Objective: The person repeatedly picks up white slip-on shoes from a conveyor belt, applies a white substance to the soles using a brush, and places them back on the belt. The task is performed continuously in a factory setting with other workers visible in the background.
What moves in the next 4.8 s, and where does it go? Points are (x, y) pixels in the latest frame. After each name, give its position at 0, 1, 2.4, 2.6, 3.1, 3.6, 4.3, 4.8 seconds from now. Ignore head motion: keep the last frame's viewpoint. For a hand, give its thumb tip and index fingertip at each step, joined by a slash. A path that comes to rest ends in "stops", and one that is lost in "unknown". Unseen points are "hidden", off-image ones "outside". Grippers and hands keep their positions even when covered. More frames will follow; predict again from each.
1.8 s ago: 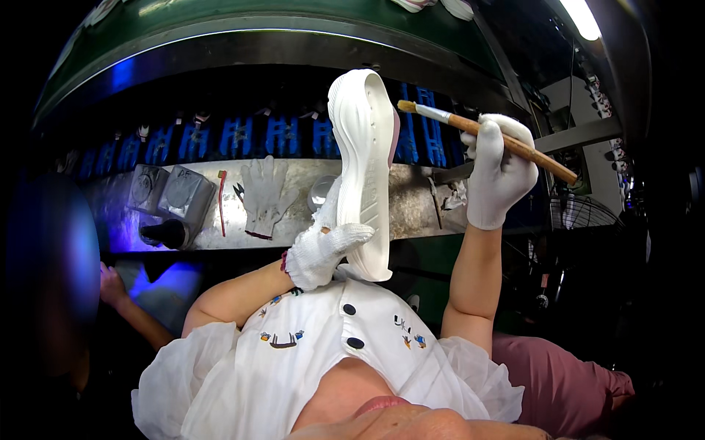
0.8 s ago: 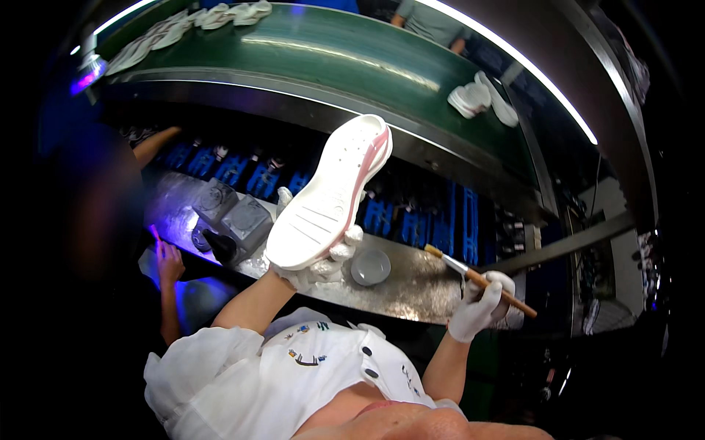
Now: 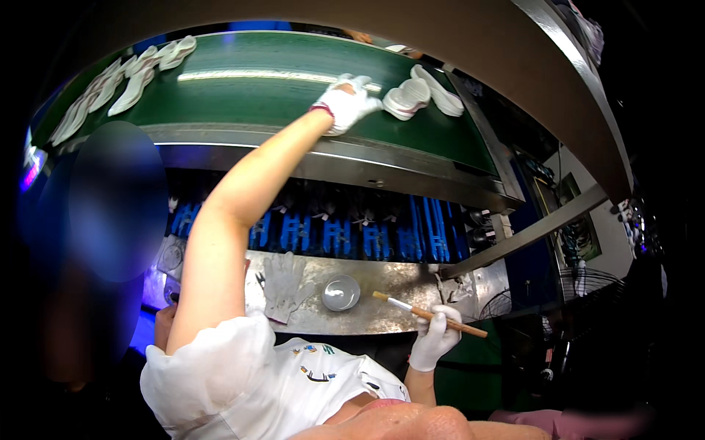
wooden-handled brush: (430, 316) (447, 316) (449, 309) (451, 319) (448, 312) (424, 305) (419, 306) (412, 309)
white shoe sole with pink stripe: (401, 102) (365, 153) (358, 249) (349, 244) (282, 217) (188, 54) stops
white shoe sole with pink stripe: (415, 90) (415, 90) (415, 90) (415, 90) (415, 90) (415, 90) (322, 99) (304, 106)
left hand: (379, 104)/(367, 80) (340, 143)/(378, 144) (367, 287)/(354, 244) (354, 272)/(345, 239) (235, 212)/(310, 211) (256, 49)/(256, 57) (277, 91)/(269, 76) (330, 130)/(325, 109)
right hand: (441, 312)/(435, 310) (455, 313)/(451, 310) (430, 300)/(438, 296) (434, 310)/(442, 307) (459, 309)/(454, 300) (424, 302)/(423, 299) (420, 304)/(419, 300) (408, 305)/(407, 300)

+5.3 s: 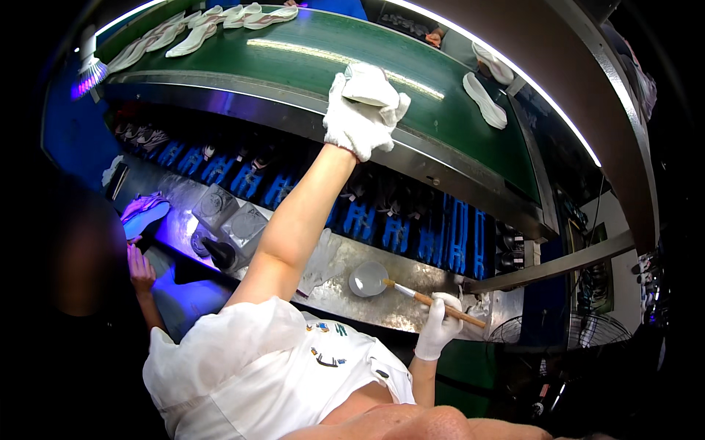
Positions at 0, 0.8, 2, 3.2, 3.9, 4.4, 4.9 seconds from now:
wooden-handled brush: (435, 304) (470, 266) (465, 271) (446, 291) (440, 321) (396, 286) (403, 294)
white shoe sole with pink stripe: (370, 88) (390, 242) (381, 253) (215, 36) stops
white shoe sole with pink stripe: (485, 100) (485, 100) (485, 100) (485, 100) (470, 93) (345, 156) (382, 139)
left hand: (341, 75)/(384, 73) (382, 285)/(385, 246) (360, 267)/(383, 262) (281, 35)/(299, 41) (467, 111)/(464, 94) (356, 124)/(361, 119) (360, 104)/(408, 115)
right hand: (436, 300)/(435, 296) (473, 259)/(470, 252) (456, 258)/(457, 257) (451, 286)/(449, 282) (443, 316)/(440, 314) (390, 284)/(393, 280) (393, 291)/(401, 286)

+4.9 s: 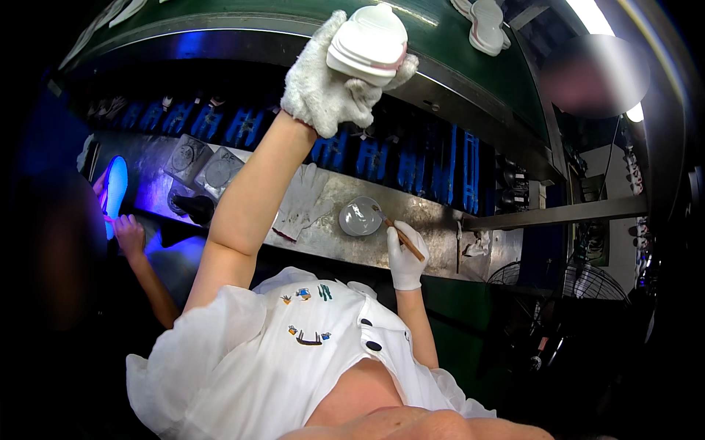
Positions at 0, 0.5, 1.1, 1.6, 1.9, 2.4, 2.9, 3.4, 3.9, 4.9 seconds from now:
wooden-handled brush: (400, 234) (482, 237) (469, 216) (465, 224) (468, 246) (481, 247) (467, 236) (453, 248) (453, 256) (446, 240)
white shoe sole with pink stripe: (369, 46) (356, 128) (360, 168) (346, 160) (339, 153) (280, 116) (268, 83) outside stops
white shoe sole with pink stripe: (486, 26) (486, 26) (486, 26) (486, 26) (486, 26) (486, 26) (486, 26) (486, 26) (436, 24) (338, 10)
left hand: (339, 16)/(402, 27) (371, 173)/(364, 126) (379, 239)/(384, 177) (372, 210)/(376, 164) (356, 187)/(357, 146) (241, 115)/(332, 118) (220, 90)/(299, 83) outside (408, 42)/(421, 22) (284, 0)/outside
right hand: (389, 231)/(397, 225) (495, 244)/(490, 231) (473, 208)/(470, 196) (450, 210)/(455, 204) (457, 234)/(462, 228) (500, 251)/(494, 235) (476, 236)/(470, 225) (461, 245)/(457, 240) (457, 254)/(454, 250) (455, 240)/(448, 233)

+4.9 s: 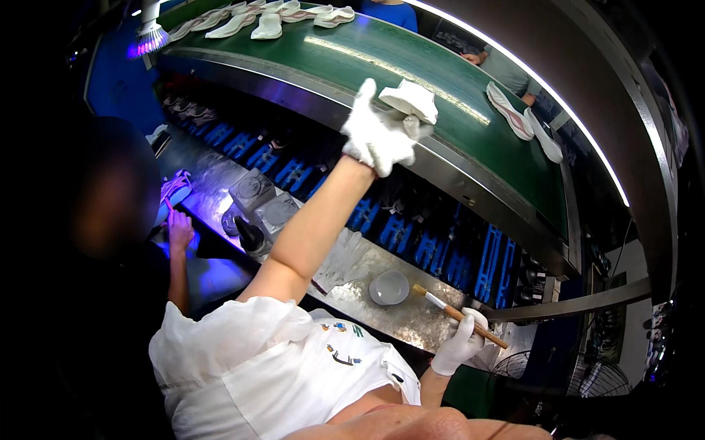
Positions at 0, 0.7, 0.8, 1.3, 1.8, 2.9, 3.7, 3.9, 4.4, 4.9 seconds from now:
wooden-handled brush: (460, 317) (497, 297) (495, 293) (514, 273) (509, 269) (479, 315) (472, 351) (464, 327) (455, 320) (461, 319)
white shoe sole with pink stripe: (409, 102) (429, 250) (428, 256) (427, 273) (421, 274) (280, 27) stops
white shoe sole with pink stripe: (510, 111) (510, 111) (510, 111) (510, 111) (510, 111) (510, 111) (508, 109) (482, 122) (455, 117) (428, 149)
left hand: (371, 87)/(419, 96) (419, 284)/(427, 257) (418, 293)/(424, 257) (410, 318)/(417, 270) (405, 298)/(417, 276) (426, 82)/(433, 98) (496, 132)/(497, 122) (417, 84)/(435, 72) (484, 157)/(480, 149) (359, 122)/(415, 132)
right hand: (468, 317)/(463, 311) (505, 295)/(504, 287) (494, 288)/(499, 281) (511, 263)/(514, 258) (506, 260)/(507, 256) (484, 313)/(481, 308) (474, 348)/(471, 345) (468, 324)/(465, 321) (464, 315)/(459, 311) (471, 316)/(466, 312)

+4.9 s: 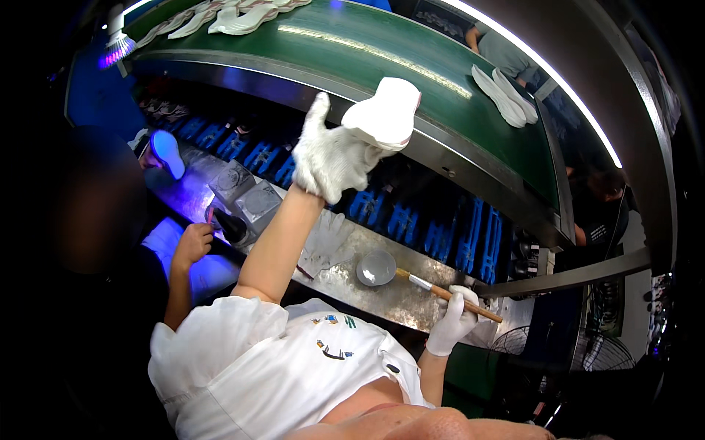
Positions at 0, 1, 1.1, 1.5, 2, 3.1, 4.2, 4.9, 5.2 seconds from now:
wooden-handled brush: (449, 296) (476, 260) (482, 254) (500, 224) (463, 266) (445, 199) (467, 317) (406, 281) (403, 278)
white shoe sole with pink stripe: (383, 114) (394, 240) (395, 243) (396, 248) (382, 239) (351, 240) (311, 8) hidden hidden
white shoe sole with pink stripe: (498, 96) (498, 96) (498, 96) (498, 96) (498, 96) (498, 96) (482, 84) (448, 94) (426, 101)
left hand: (324, 101)/(383, 104) (388, 288)/(391, 240) (387, 293)/(389, 241) (382, 292)/(391, 248) (363, 246)/(390, 244) (330, 221)/(376, 255) (508, 123)/(512, 105) (376, 84)/(380, 83) (405, 79)/(428, 96)
right hand: (459, 292)/(454, 288) (473, 254)/(479, 246) (479, 245)/(483, 240) (503, 215)/(503, 210) (455, 254)/(457, 253) (426, 204)/(438, 184) (457, 331)/(470, 318) (399, 279)/(402, 274) (396, 275)/(400, 269)

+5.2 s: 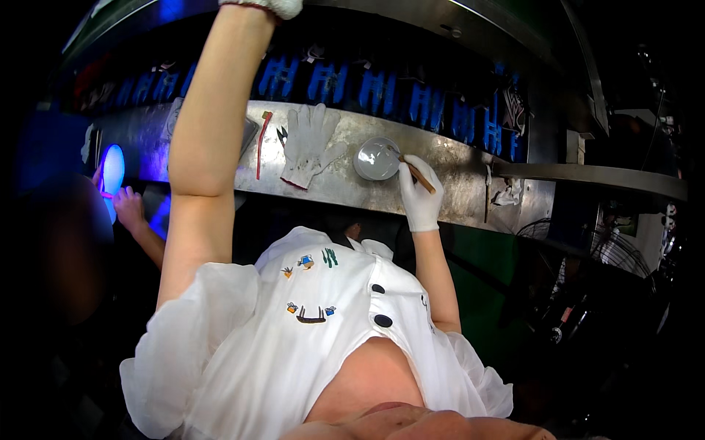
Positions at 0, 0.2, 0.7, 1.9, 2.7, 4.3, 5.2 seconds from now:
wooden-handled brush: (412, 169) (411, 182) (502, 197) (498, 207) (526, 220) (522, 207) (490, 196)
white shoe sole with pink stripe: outside outside (351, 71) (357, 102) (258, 52) hidden hidden
left hand: outside outside (346, 122)/(349, 62) (371, 170)/(364, 89) (210, 68)/(319, 48) outside outside
right hand: (402, 166)/(406, 159) (401, 174)/(408, 166) (514, 205)/(508, 191) (474, 187)/(484, 176) (535, 257)/(545, 214) (509, 221)/(519, 208) (477, 209)/(485, 190)

